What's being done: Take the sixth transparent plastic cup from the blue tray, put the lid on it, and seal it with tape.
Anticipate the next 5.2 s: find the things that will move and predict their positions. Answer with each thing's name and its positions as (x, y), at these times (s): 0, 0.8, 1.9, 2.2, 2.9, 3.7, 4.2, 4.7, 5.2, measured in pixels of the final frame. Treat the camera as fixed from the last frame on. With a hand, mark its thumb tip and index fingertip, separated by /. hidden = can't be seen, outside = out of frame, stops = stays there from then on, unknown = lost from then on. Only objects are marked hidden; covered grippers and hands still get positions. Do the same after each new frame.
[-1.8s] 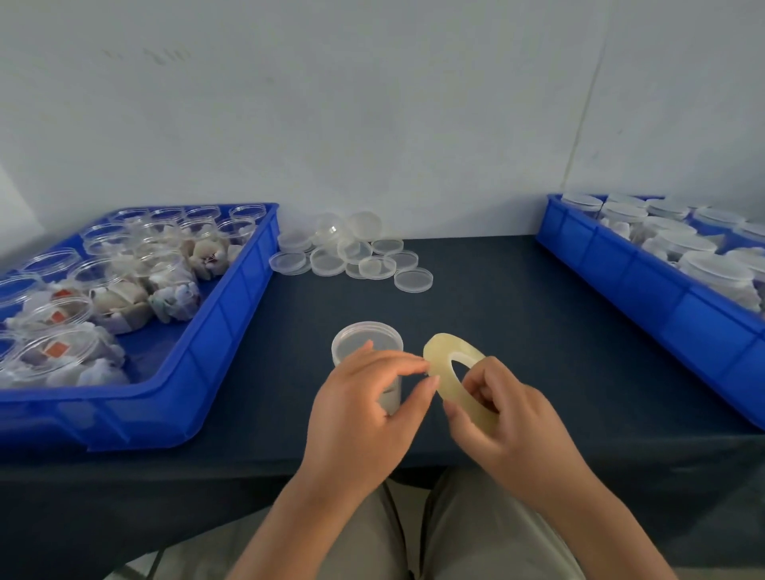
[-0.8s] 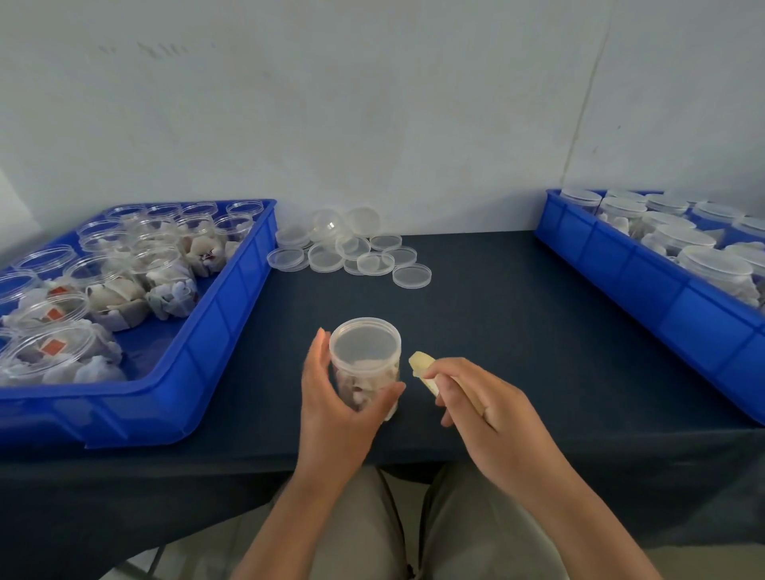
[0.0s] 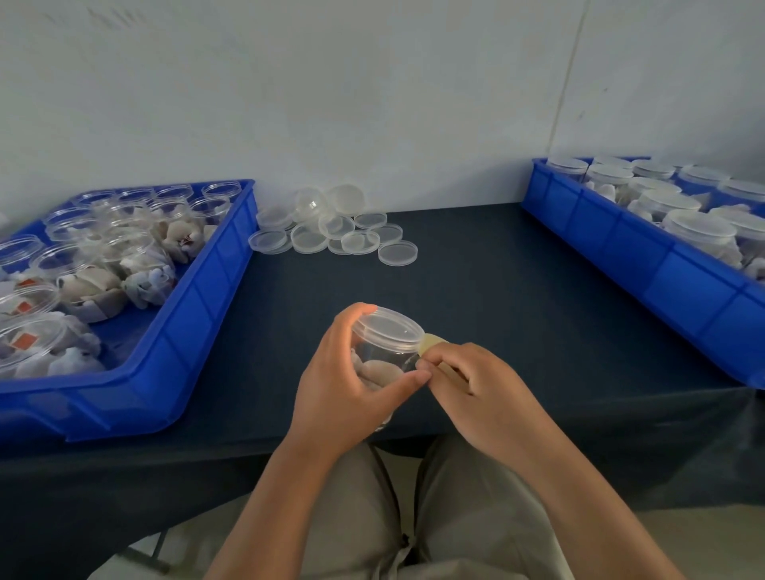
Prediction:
roll of yellowish clear tape: (452, 365) (453, 368) (455, 361) (459, 354) (470, 359) (439, 367) (471, 351) (459, 358) (464, 363)
lidded clear plastic cup of sachets: (381, 365) (380, 367) (371, 366) (376, 379) (392, 374) (371, 358) (373, 357) (379, 380) (389, 374)
left hand: (426, 373)/(379, 311) (418, 361)/(374, 315) (384, 339)/(373, 307) (382, 330)/(387, 311) (382, 327)/(378, 308) (375, 311)/(366, 301) (370, 299)/(384, 308) (368, 308)/(401, 334) (367, 313)/(378, 322)
right hand: (425, 366)/(421, 380) (428, 364)/(423, 381) (440, 356)/(418, 338) (437, 355)/(431, 326) (444, 351)/(435, 325) (438, 363)/(430, 321) (457, 352)/(448, 328) (439, 357)/(425, 315) (437, 353)/(427, 318)

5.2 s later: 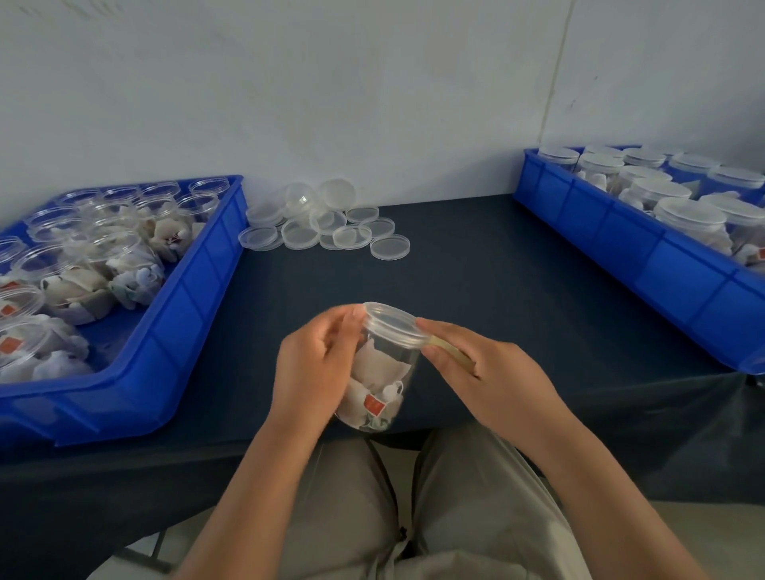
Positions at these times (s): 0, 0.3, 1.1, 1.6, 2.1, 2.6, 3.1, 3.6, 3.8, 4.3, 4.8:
roll of yellowish clear tape: (457, 356) (445, 366) (447, 349) (453, 363) (428, 358) (441, 351) (448, 361) (427, 354) (442, 354) (516, 331) (473, 328)
lidded clear plastic cup of sachets: (381, 370) (373, 362) (372, 366) (381, 369) (350, 361) (354, 368) (377, 362) (359, 360) (364, 361) (400, 421) (377, 367)
left hand: (357, 308)/(369, 318) (419, 341)/(375, 310) (361, 303)/(382, 318) (380, 314)/(375, 299) (370, 310)/(364, 307) (352, 297)/(384, 312) (364, 325)/(368, 296) (386, 347)/(345, 294) (402, 352)/(357, 288) (427, 420)/(395, 351) (366, 311)/(365, 296)
right hand: (429, 347)/(418, 312) (419, 359)/(412, 319) (428, 351)/(413, 312) (423, 355)/(418, 327) (413, 363)/(408, 320) (425, 357)/(410, 313) (414, 359)/(412, 328) (411, 364)/(400, 374) (414, 355)/(404, 352) (474, 325)/(468, 330) (425, 341)/(436, 328)

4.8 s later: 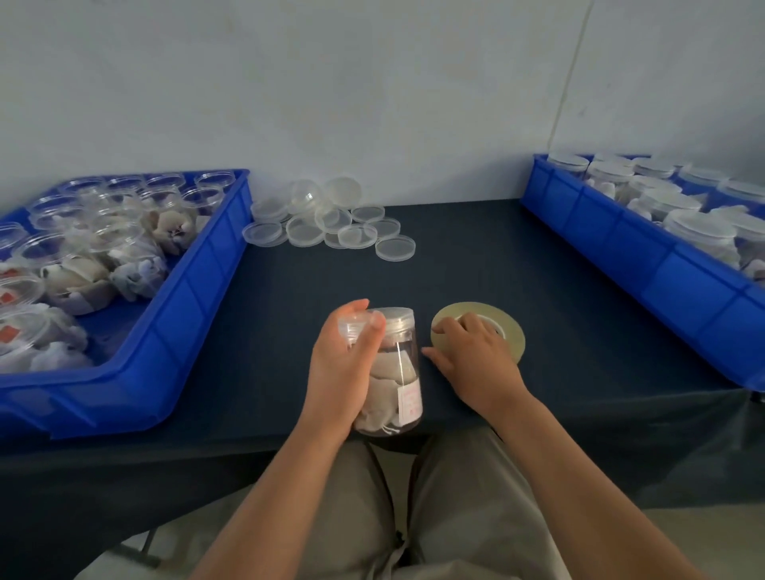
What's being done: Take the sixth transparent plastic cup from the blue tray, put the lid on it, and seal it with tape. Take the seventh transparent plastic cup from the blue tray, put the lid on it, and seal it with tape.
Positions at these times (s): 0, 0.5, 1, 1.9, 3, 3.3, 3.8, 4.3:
lidded clear plastic cup of sachets: (384, 372) (384, 365) (379, 362) (653, 198) (726, 258) (740, 238) (689, 247) (689, 247)
left hand: (374, 314)/(372, 299) (364, 298)/(378, 296) (387, 313)/(381, 294) (321, 304)/(354, 320) (362, 324)/(375, 332) (362, 325)/(376, 332) (361, 322)/(372, 333) (340, 317)/(353, 330)
right hand: (429, 346)/(440, 332) (387, 324)/(382, 293) (409, 322)/(399, 296) (638, 194)/(679, 125) (705, 232)/(757, 235) (685, 213)/(733, 217) (489, 228)/(476, 241) (363, 332)/(376, 368)

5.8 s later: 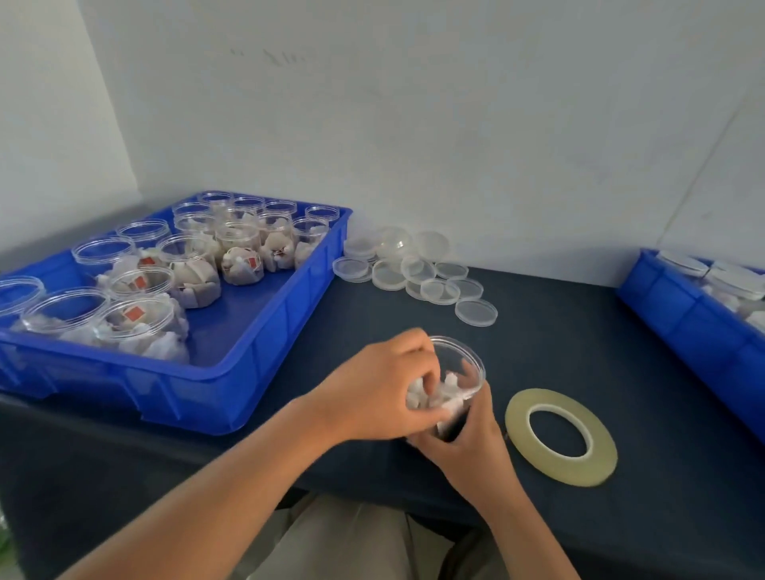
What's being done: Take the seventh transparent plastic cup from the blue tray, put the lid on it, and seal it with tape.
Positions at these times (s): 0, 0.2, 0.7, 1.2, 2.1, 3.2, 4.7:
clear plastic cup of sachets: (445, 390) (445, 388) (441, 388) (442, 388) (444, 400) (440, 409) (447, 422)
round translucent plastic lid: (440, 291) (440, 291) (441, 291) (417, 296) (445, 368) (442, 375) (451, 380)
left hand: (448, 413)/(428, 392) (447, 361)/(444, 352) (416, 317)/(440, 309) (408, 289)/(419, 268) (486, 405)/(466, 343) (471, 405)/(473, 351) (494, 384)/(477, 384)
right hand: (404, 432)/(452, 366) (410, 421)/(461, 367) (411, 409)/(459, 360) (408, 416)/(457, 367) (407, 420)/(444, 371) (400, 429)/(434, 382) (412, 432)/(427, 412)

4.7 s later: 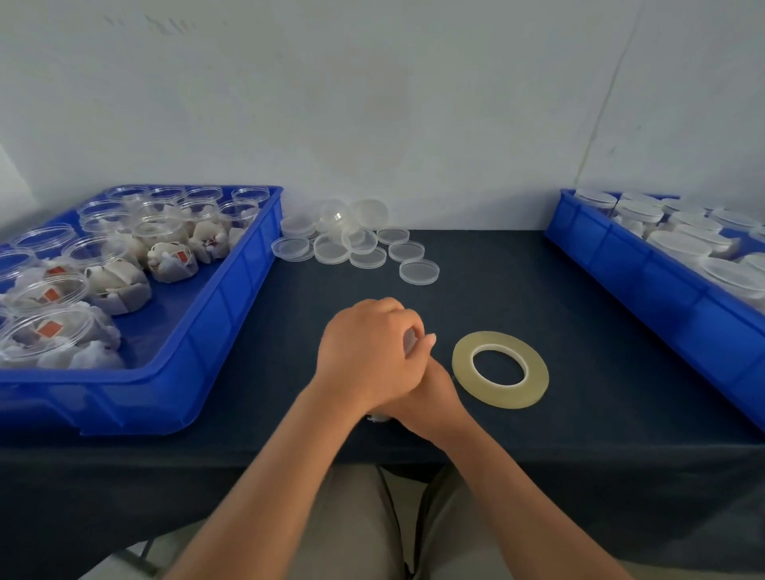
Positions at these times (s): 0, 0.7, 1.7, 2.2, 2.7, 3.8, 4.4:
roll of yellowish clear tape: (500, 368) (500, 368) (515, 390) (478, 384) (466, 386) (484, 404) (485, 405)
clear plastic cup of sachets: (388, 373) (383, 368) (377, 368) (377, 368) (377, 368) (413, 394) (415, 397)
round translucent plastic lid: (390, 335) (382, 333) (375, 335) (375, 335) (375, 335) (426, 353) (429, 356)
left hand: (430, 332)/(417, 335) (422, 345)/(382, 287) (425, 357)/(391, 294) (460, 375)/(457, 356) (420, 380)/(426, 382) (459, 389)/(415, 317) (458, 391)/(421, 326)
right hand: (363, 391)/(375, 370) (357, 396)/(375, 343) (465, 403)/(475, 350) (491, 378)/(456, 360) (450, 396)/(426, 389) (463, 388)/(452, 399) (459, 388)/(451, 394)

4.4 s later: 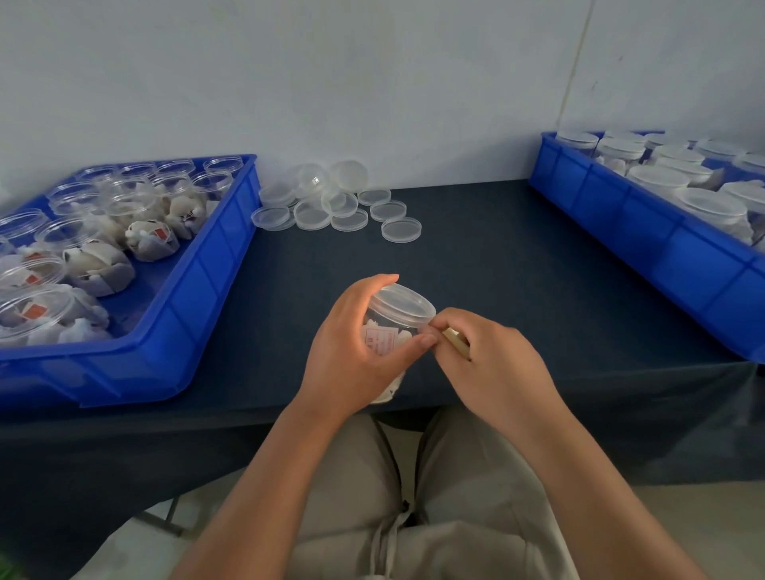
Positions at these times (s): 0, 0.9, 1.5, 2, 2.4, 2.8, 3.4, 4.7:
roll of yellowish clear tape: (459, 344) (457, 345) (455, 346) (452, 334) (458, 331) (455, 333) (428, 335) (444, 338)
clear plastic cup of sachets: (390, 341) (387, 341) (385, 341) (372, 336) (376, 342) (380, 342) (362, 331) (375, 331)
round translucent plastic lid: (402, 303) (399, 304) (396, 304) (385, 295) (393, 300) (394, 300) (373, 291) (385, 291)
left hand: (430, 332)/(393, 275) (416, 319)/(388, 278) (424, 327)/(383, 277) (395, 314)/(388, 273) (392, 316)/(393, 283) (379, 304)/(377, 272) (378, 296)/(358, 257) (396, 299)/(378, 278)
right hand: (433, 330)/(428, 338) (426, 349)/(438, 322) (427, 350)/(440, 305) (446, 328)/(436, 310) (441, 324)/(428, 294) (435, 323)/(428, 294) (427, 327)/(421, 298) (422, 340)/(426, 293)

